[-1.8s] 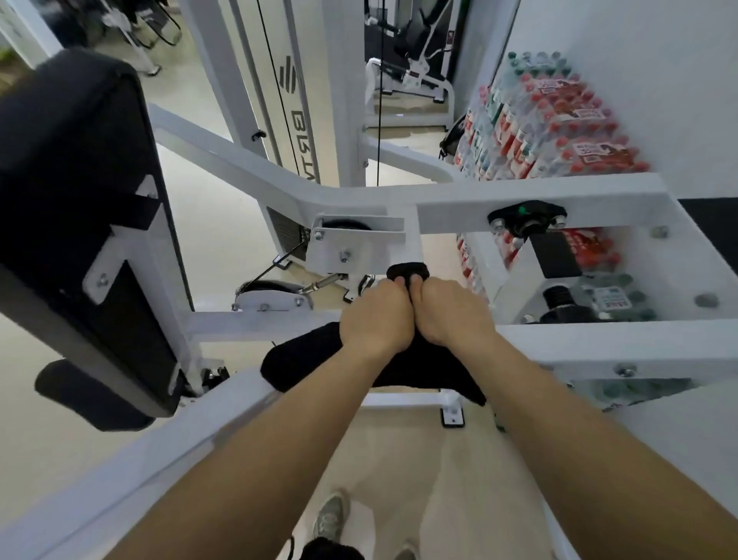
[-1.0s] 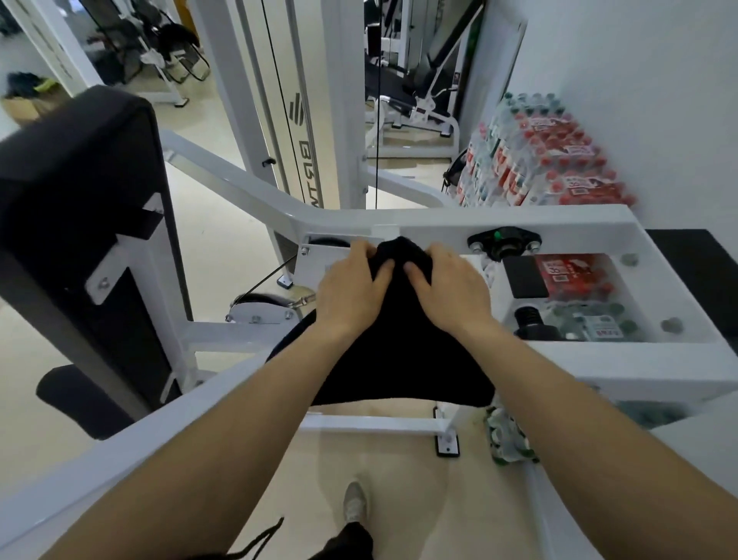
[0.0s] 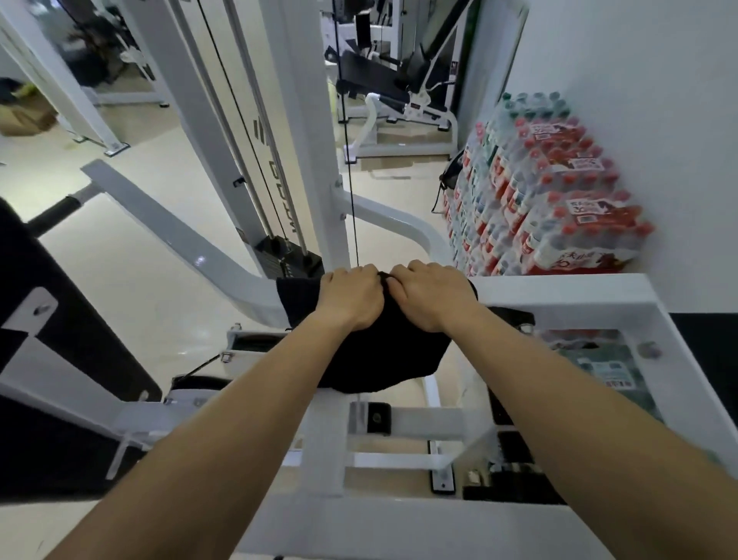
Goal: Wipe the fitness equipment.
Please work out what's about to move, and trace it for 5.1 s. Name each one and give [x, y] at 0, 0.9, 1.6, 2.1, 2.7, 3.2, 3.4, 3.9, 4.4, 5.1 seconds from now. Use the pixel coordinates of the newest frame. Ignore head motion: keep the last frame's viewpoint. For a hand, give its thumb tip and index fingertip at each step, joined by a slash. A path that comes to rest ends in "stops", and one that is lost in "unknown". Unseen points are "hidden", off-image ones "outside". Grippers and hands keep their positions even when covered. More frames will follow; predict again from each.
black cleaning cloth: [385, 341] [419, 319] [577, 327] [439, 325] [575, 323] [689, 374] [708, 410] [698, 411] [731, 404] [679, 520]
left hand: [373, 278]/[369, 281] [402, 269]/[398, 282] [585, 264]/[570, 279] [436, 268]/[429, 278] [582, 260]/[568, 276] [723, 318]/[699, 288] outside outside outside outside
right hand: [390, 275]/[397, 276] [425, 269]/[431, 280] [611, 263]/[600, 276] [453, 262]/[454, 274] [611, 261]/[597, 273] [736, 343]/outside outside outside outside outside

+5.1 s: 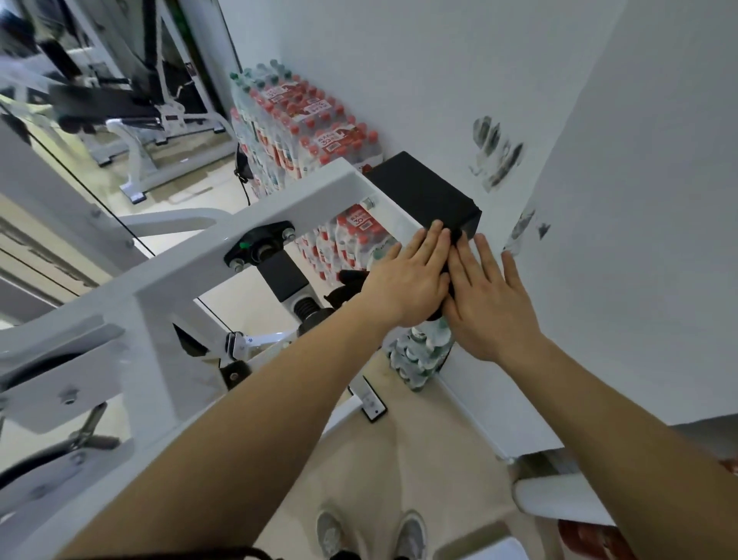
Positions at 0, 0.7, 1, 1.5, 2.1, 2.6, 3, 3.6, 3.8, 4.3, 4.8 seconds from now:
black cleaning cloth: [398, 283] [220, 390] [138, 418] [160, 414] [142, 376] [142, 398] [141, 376] [61, 377] [22, 334] [98, 335] [105, 327]
left hand: [447, 268]/[442, 229] [281, 393]/[276, 341] [193, 464]/[188, 402] [163, 405]/[155, 359] [146, 379]/[143, 337] [139, 425]/[123, 401] [132, 388]/[141, 392] [25, 366]/[25, 339] outside [70, 316]/[82, 333] [89, 315]/[90, 334]
right hand: [445, 288]/[457, 240] [272, 417]/[286, 349] [197, 480]/[209, 407] [169, 417]/[173, 378] [125, 331]/[111, 361] [154, 410]/[153, 380] [150, 381]/[143, 336] [75, 359]/[66, 349] [28, 293]/[13, 283] [108, 304]/[91, 311] [82, 307]/[103, 321]

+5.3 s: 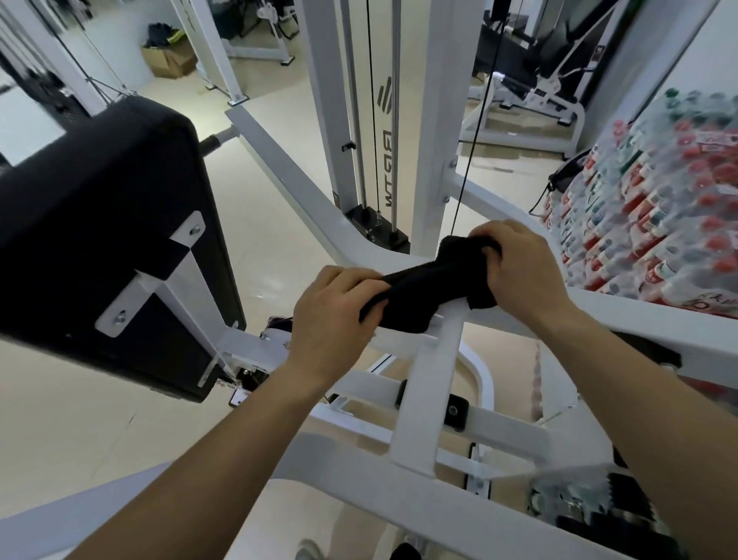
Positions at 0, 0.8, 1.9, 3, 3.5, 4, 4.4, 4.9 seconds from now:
black cleaning cloth: [429, 285] [400, 310] [334, 328] [371, 332] [380, 348] [376, 359] [375, 352] [339, 349]
left hand: [380, 299]/[384, 285] [392, 292]/[400, 289] [314, 330]/[316, 320] [356, 342]/[351, 349] [372, 352]/[355, 373] [344, 371]/[371, 361] [352, 357]/[361, 364] [327, 330]/[322, 322]
right hand: [492, 245]/[470, 239] [406, 313]/[404, 316] [365, 342]/[356, 327] [404, 340]/[406, 345] [389, 353]/[397, 356] [399, 350]/[403, 281] [406, 342]/[405, 281] [341, 326]/[361, 261]

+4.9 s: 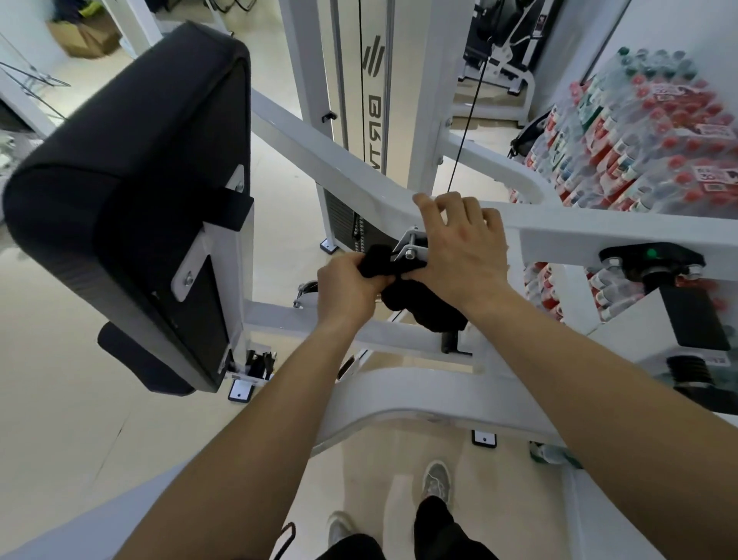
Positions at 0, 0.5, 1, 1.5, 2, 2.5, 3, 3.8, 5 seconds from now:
black cleaning cloth: [407, 292] [404, 281] [431, 322] [588, 516] outside [452, 541] [415, 460] [366, 374] [389, 365]
left hand: [390, 276]/[382, 270] [394, 272]/[380, 267] [441, 308]/[409, 306] [552, 477]/[546, 424] [548, 558]/[547, 550] [443, 521]/[475, 519] [395, 420]/[403, 418] [338, 327]/[341, 320] [386, 344]/[385, 324]
right hand: [406, 269]/[424, 200] [420, 267]/[445, 203] [461, 321]/[473, 310] [648, 516]/[678, 524] outside [472, 531]/[450, 478] [415, 435]/[426, 431] [386, 338]/[391, 332] [399, 345]/[415, 330]

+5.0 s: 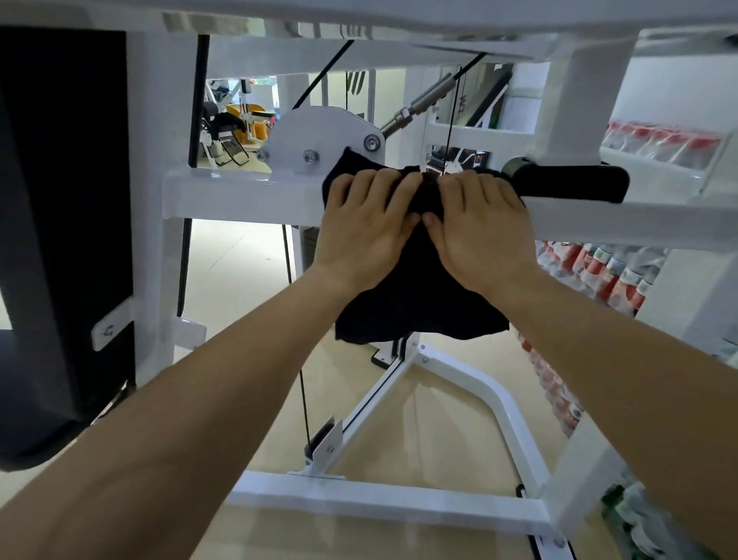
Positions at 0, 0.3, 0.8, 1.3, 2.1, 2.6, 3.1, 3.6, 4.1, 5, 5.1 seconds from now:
black cleaning cloth: [415, 271] [340, 266] [284, 263] [299, 263] [208, 272] [194, 202] [184, 135] [173, 118] [206, 161] [204, 202] [215, 203]
left hand: [410, 208]/[407, 175] [321, 199]/[310, 175] [256, 198]/[243, 168] [270, 202]/[265, 171] [163, 195]/[181, 185] [149, 198]/[167, 167] [107, 178]/[109, 135] [101, 194]/[109, 154] [92, 233]/[108, 191] [121, 316]/[125, 272] [118, 334]/[127, 292]
right hand: [433, 204]/[455, 183] [357, 203]/[379, 175] [283, 203]/[291, 173] [316, 205]/[331, 171] [202, 261]/[198, 191] [218, 156]/[191, 122] [175, 96]/[204, 51] [143, 138]/[164, 73] [190, 218]/[141, 174] [190, 268]/[132, 229] [195, 256]/[137, 214]

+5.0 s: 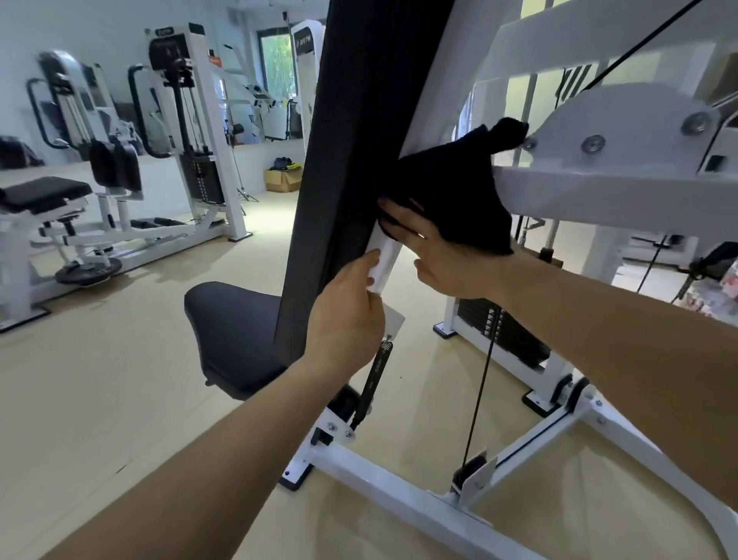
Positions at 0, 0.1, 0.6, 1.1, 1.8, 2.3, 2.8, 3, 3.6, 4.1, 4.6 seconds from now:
black cleaning cloth: [452, 191] [462, 193] [426, 311] [396, 376] [386, 272] [367, 268] [355, 311] [342, 335] [329, 373] [336, 371] [344, 371]
left hand: [366, 288]/[375, 249] [359, 304]/[370, 267] [341, 343]/[336, 305] [393, 346]/[387, 326] [352, 355]/[338, 324] [340, 362]/[339, 343] [318, 387]/[324, 371] [319, 396]/[324, 383] [309, 396]/[312, 393] [330, 374]/[316, 378] [332, 369]/[328, 366]
right hand: [420, 255]/[384, 211] [426, 244]/[392, 197] [391, 345]/[369, 305] [413, 358]/[395, 317] [378, 284]/[394, 242] [384, 281]/[377, 247] [359, 325]/[356, 299] [352, 353]/[342, 328] [327, 385]/[328, 361] [357, 384]/[348, 369] [377, 417]/[367, 406]

